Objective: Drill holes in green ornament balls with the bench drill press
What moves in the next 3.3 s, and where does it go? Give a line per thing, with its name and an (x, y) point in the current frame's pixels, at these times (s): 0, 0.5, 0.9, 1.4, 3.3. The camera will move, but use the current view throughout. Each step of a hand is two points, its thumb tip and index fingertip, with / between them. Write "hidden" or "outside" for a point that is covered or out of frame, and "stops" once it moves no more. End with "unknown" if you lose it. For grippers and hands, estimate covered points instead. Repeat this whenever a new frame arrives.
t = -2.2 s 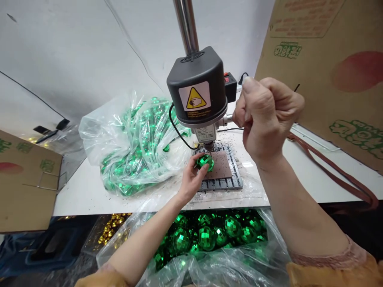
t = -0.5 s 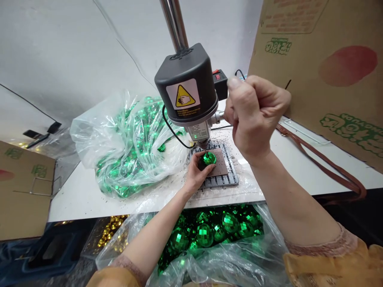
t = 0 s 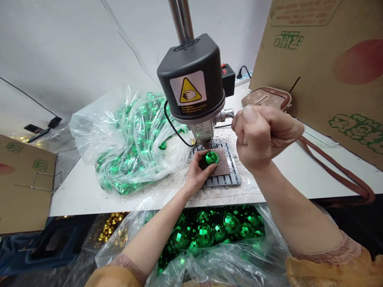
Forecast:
green faceted ornament ball: (210, 159) (209, 160) (210, 159) (221, 208) hidden
drill press lever with red knob: (251, 126) (248, 133) (246, 138) (251, 95) (230, 83)
clear plastic bag of green ornaments: (132, 143) (132, 143) (132, 143) (132, 143) (141, 148)
left hand: (217, 164)/(208, 152) (217, 164)/(208, 152) (217, 164)/(208, 152) (228, 216)/(225, 201) (100, 158)/(63, 150)
right hand: (244, 111)/(253, 142) (240, 125)/(254, 148) (237, 134)/(252, 155) (240, 57)/(256, 104) (214, 54)/(240, 78)

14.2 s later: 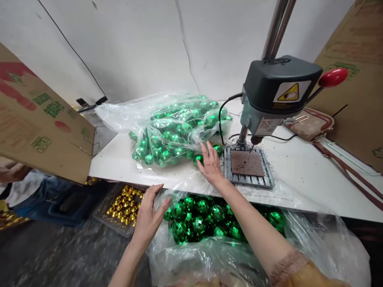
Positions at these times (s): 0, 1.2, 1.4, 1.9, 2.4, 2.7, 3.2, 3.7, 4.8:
open clear plastic bag holding green ornaments: (218, 231) (232, 242) (232, 238) (225, 236) (228, 243) (228, 244) (221, 237) (214, 229) (220, 230)
green faceted ornament ball: (199, 160) (213, 161) (213, 161) (213, 161) (213, 161) (213, 161) (188, 182) (188, 169) (211, 174)
left hand: (168, 197)/(164, 186) (159, 188)/(161, 181) (159, 194)/(161, 179) (131, 203)/(134, 191) (179, 231)/(178, 208) (170, 229)/(171, 202) unknown
right hand: (198, 158)/(200, 142) (242, 235)/(238, 209) (228, 227)/(219, 206) (240, 216)/(229, 209) (301, 227)/(315, 210) (307, 200)/(318, 186) (185, 186)/(182, 166) (190, 188)/(191, 182) (209, 179)/(208, 166)

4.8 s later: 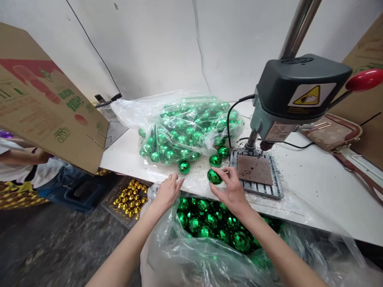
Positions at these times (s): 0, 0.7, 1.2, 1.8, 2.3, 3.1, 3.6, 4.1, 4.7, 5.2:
drill press lever with red knob: (358, 84) (358, 84) (358, 84) (358, 84) (358, 84) (358, 84) (358, 79) (354, 86) (348, 124) (335, 139)
open clear plastic bag holding green ornaments: (218, 235) (232, 238) (232, 238) (232, 248) (239, 234) stops
green faceted ornament ball: (214, 176) (274, 192) (263, 193) (233, 179) (245, 163) (252, 161) stops
green faceted ornament ball: (184, 167) (220, 181) (220, 171) (215, 170) stops
left hand: (181, 179)/(179, 179) (223, 188)/(230, 175) (222, 179)/(228, 163) (238, 177)/(230, 167) (251, 167)/(241, 156) (257, 164)/(250, 153) (259, 166)/(254, 154) stops
right hand: (212, 182)/(212, 168) (271, 195)/(279, 186) (258, 198)/(268, 185) outside/(236, 285) (316, 230)/(297, 216) outside (373, 28)/(365, 42) (354, 44)/(368, 75) (362, 100)/(353, 141) (341, 126)/(347, 156)

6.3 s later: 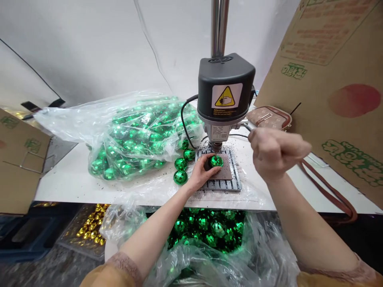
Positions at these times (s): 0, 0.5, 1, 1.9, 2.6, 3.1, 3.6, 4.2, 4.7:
drill press lever with red knob: (261, 137) (267, 113) (269, 114) (272, 111) (266, 128) (261, 137) (261, 136) (267, 112) (269, 113)
green faceted ornament ball: (180, 177) (180, 177) (200, 172) (214, 163) (215, 162) (215, 162) (215, 163) hidden hidden
green faceted ornament ball: (180, 164) (180, 164) (180, 164) (180, 164) (180, 164) (180, 164) (180, 164) (180, 164) (204, 165)
left hand: (220, 166)/(215, 155) (205, 204)/(196, 194) (204, 177)/(200, 164) (220, 168)/(213, 156) (222, 167)/(215, 154) (222, 168)/(215, 154) (222, 168)/(215, 155) (186, 179)/(188, 175) (206, 165)/(200, 157)
right hand: (255, 132)/(265, 155) (267, 85)/(267, 120) (273, 83)/(265, 121) (278, 80)/(269, 121) (268, 113)/(269, 146) (262, 132)/(267, 154) (261, 125)/(264, 152) (276, 80)/(266, 120) (274, 83)/(271, 123)

